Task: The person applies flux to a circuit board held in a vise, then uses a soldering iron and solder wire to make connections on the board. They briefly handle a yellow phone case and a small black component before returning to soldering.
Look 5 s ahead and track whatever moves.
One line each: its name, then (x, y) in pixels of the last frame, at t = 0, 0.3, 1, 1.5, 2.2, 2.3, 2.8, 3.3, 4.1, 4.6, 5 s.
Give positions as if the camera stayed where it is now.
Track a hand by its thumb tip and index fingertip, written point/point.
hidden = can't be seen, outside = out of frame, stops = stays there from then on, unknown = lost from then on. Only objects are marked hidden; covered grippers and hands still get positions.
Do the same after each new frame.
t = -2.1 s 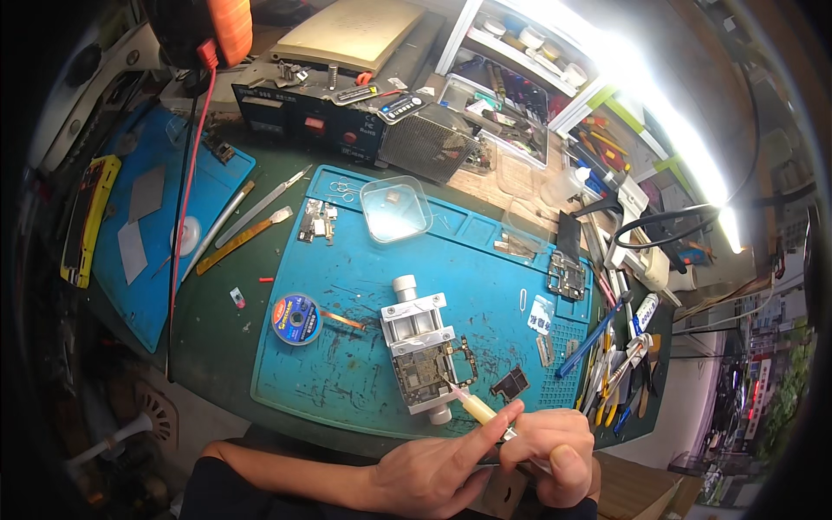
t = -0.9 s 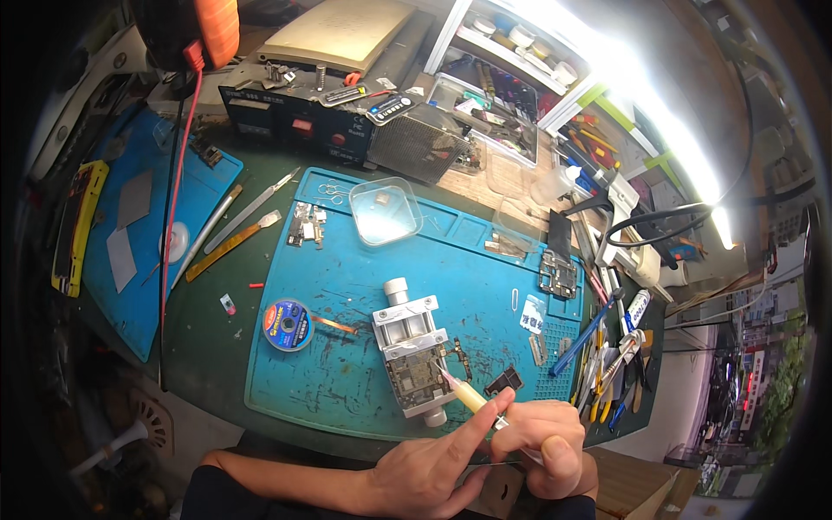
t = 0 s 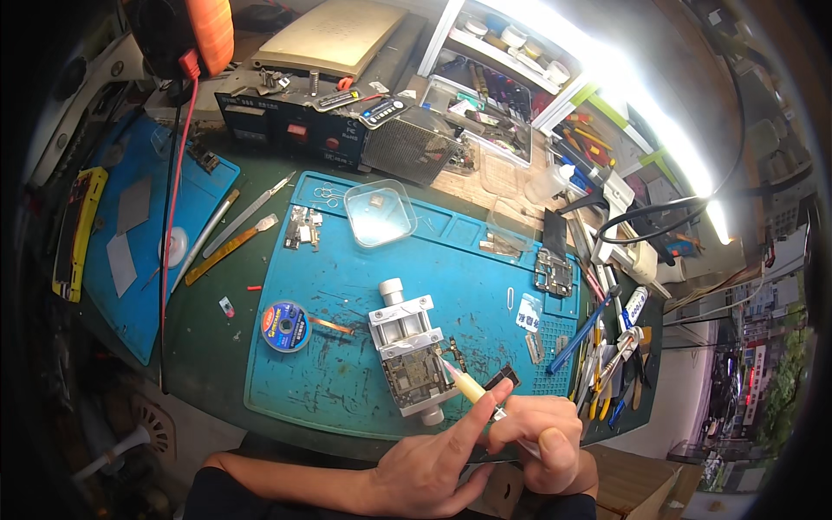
flux syringe with yellow paste: (481, 398) (481, 397) (470, 401) (463, 403) (450, 407) (448, 407) (449, 407) (517, 291) (471, 274) stops
blue spool of copper solder wick: (285, 325) (285, 325) (285, 325) (285, 325) (285, 325) (285, 325) (285, 325) hidden hidden (322, 253) (307, 240)
left hand: (488, 466)/(488, 387) (491, 466)/(483, 383) (489, 469)/(472, 387) (482, 467)/(465, 392) (478, 468)/(454, 396) (476, 468)/(454, 398) (475, 468)/(450, 395) (450, 484)/(488, 472) (316, 329)/(317, 318) (355, 263)/(362, 248) (342, 248)/(346, 231)
right hand: (551, 429)/(496, 449) (546, 427)/(495, 445) (543, 434)/(485, 448) (524, 444)/(474, 445) (525, 442)/(471, 455) (523, 444)/(469, 457) (520, 444)/(467, 455) (510, 347)/(513, 298) (686, 311)/(693, 225) unknown

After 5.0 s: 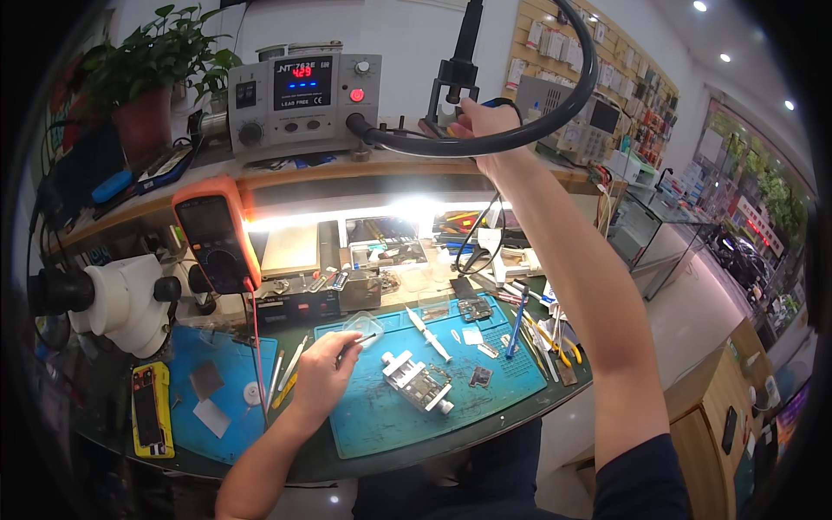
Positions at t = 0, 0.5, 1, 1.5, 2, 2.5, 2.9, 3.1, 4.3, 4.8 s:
blue spool of copper solder wick: (339, 355) (341, 361) (334, 351) (345, 363) (374, 420) (395, 431) hidden hidden (406, 430) (409, 429)
blue and yellow soldering iron: (476, 109) (539, 109) (541, 128) (542, 129) (554, 282) (503, 418) (510, 417) (512, 418) (508, 420) (511, 410)
left hand: (359, 349)/(357, 340) (357, 355)/(356, 348) (348, 349)/(347, 343) (362, 359)/(361, 353) (392, 408)/(391, 401) (410, 416)/(406, 405) (418, 418)/(416, 408) stops
right hand: (461, 101)/(462, 108) (540, 100)/(539, 107) (537, 119)/(532, 128) (539, 123)/(535, 130) (558, 281)/(534, 272) (494, 426)/(492, 405) (507, 415)/(502, 405) (509, 413)/(505, 405) (503, 414)/(498, 406) (506, 400)/(500, 395)

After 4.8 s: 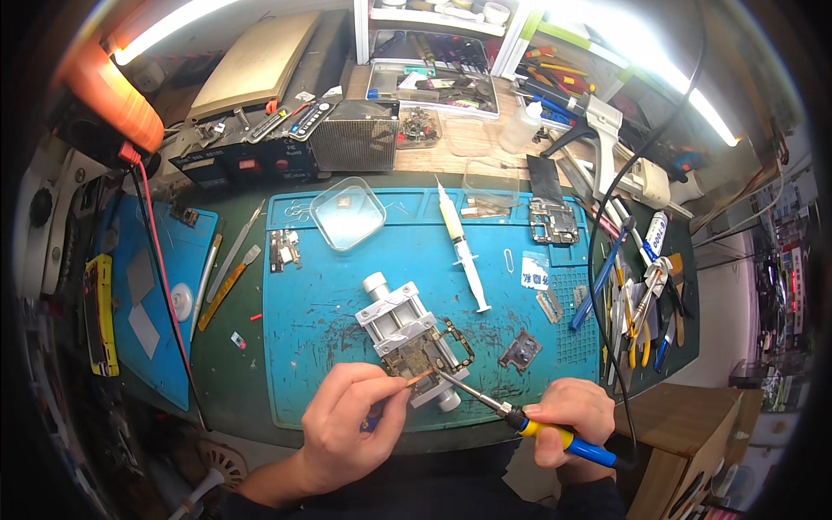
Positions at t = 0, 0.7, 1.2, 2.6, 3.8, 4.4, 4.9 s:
blue spool of copper solder wick: (372, 417) (364, 414) (364, 415) (354, 417) (342, 423) (315, 392) (313, 421)
blue and yellow soldering iron: (533, 426) (530, 427) (529, 428) (525, 429) (518, 431) (561, 406) (563, 396)
left hand: (400, 395)/(398, 386) (387, 392)/(385, 377) (390, 398)/(379, 362) (372, 401)/(329, 340) (343, 407)/(296, 338) (342, 390)/(329, 361) (312, 378)/(332, 387)
right hand: (534, 423)/(529, 408) (532, 425)/(526, 410) (532, 427)/(526, 409) (527, 430)/(520, 411) (520, 433)/(510, 414) (582, 418)/(562, 383) (583, 406)/(562, 374)

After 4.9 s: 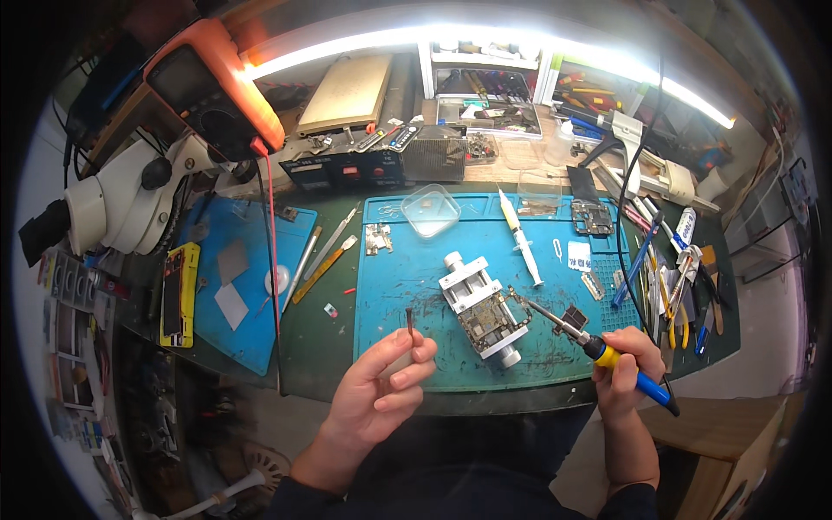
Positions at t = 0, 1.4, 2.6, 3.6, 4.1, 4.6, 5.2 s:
blue spool of copper solder wick: (394, 370) (414, 366) stops
blue and yellow soldering iron: (607, 356) (590, 385) (563, 388) (562, 384) (561, 385) stops
left hand: (397, 334)/(415, 339) (436, 354)/(436, 344) stops
right hand: (624, 362)/(606, 339) (585, 391)/(585, 368) (558, 390)/(555, 373) (560, 392)/(558, 369) (557, 391)/(557, 370) stops

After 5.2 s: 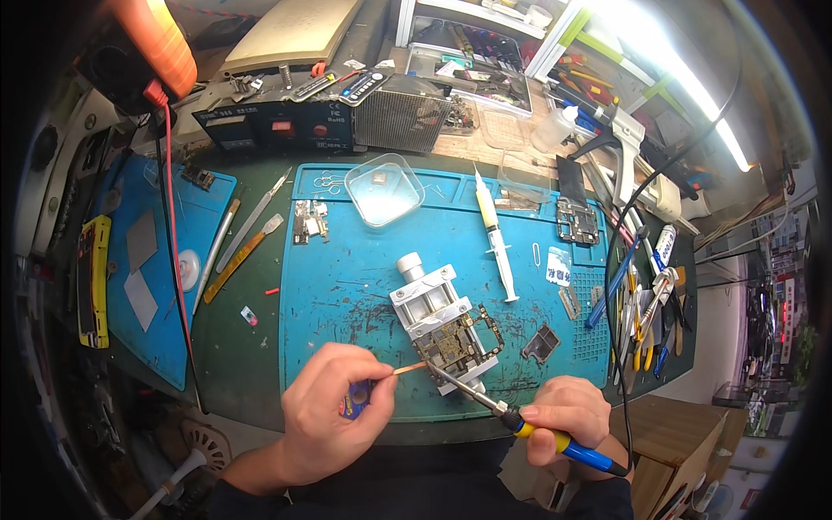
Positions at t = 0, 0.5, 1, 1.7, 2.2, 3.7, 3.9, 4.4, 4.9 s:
blue spool of copper solder wick: (355, 396) (353, 391) (355, 389) (356, 385) (355, 383) (357, 392) (357, 392) (267, 350) (259, 335)
blue and yellow soldering iron: (528, 429) (525, 427) (525, 426) (525, 418) (523, 413) (532, 407) (533, 411) (566, 401) (591, 400)
left hand: (385, 382)/(381, 372) (383, 374)/(376, 367) (384, 371)/(377, 360) (383, 365)/(376, 353) (383, 362)/(373, 350) (385, 369)/(381, 360) (385, 371)/(381, 362) (287, 335)/(281, 323) (378, 307)/(456, 251)
right hand: (526, 427)/(525, 411) (522, 427)/(523, 408) (522, 427)/(522, 405) (521, 421)/(523, 397) (518, 422)/(523, 394) (529, 408)/(527, 387) (536, 415)/(533, 390) (569, 414)/(567, 381) (602, 417)/(595, 380)

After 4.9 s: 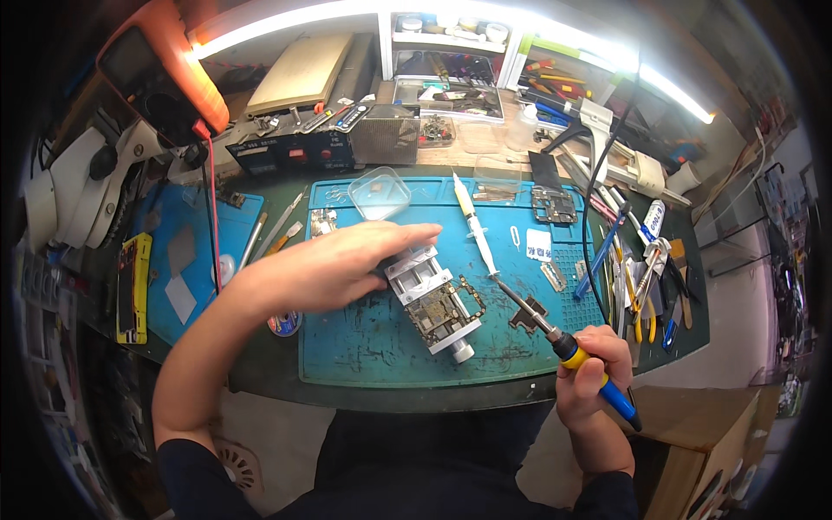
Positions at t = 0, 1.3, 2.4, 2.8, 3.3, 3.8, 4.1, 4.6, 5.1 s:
blue spool of copper solder wick: (283, 320) (283, 320) (283, 320) (283, 320) (285, 312) (261, 319) (201, 326) (194, 269) (193, 263)
blue and yellow soldering iron: (576, 359) (547, 405) (538, 406) (560, 387) (703, 316) hidden outside hidden hidden
metal vise with circuit board: (433, 299) (428, 339) (428, 335) (427, 331) (429, 309) stops
left hand: (380, 289)/(436, 235) (399, 386)/(377, 326) (399, 386)/(377, 324) (390, 375)/(377, 315) (302, 330)/(275, 283) (262, 327)/(254, 309) (200, 330)/(189, 311) (188, 268)/(185, 252) (179, 259)/(176, 246)
right hand: (587, 372)/(581, 341) (552, 398)/(544, 391) (536, 402)/(530, 391) (571, 396)/(560, 371) (707, 338)/(698, 290) unknown

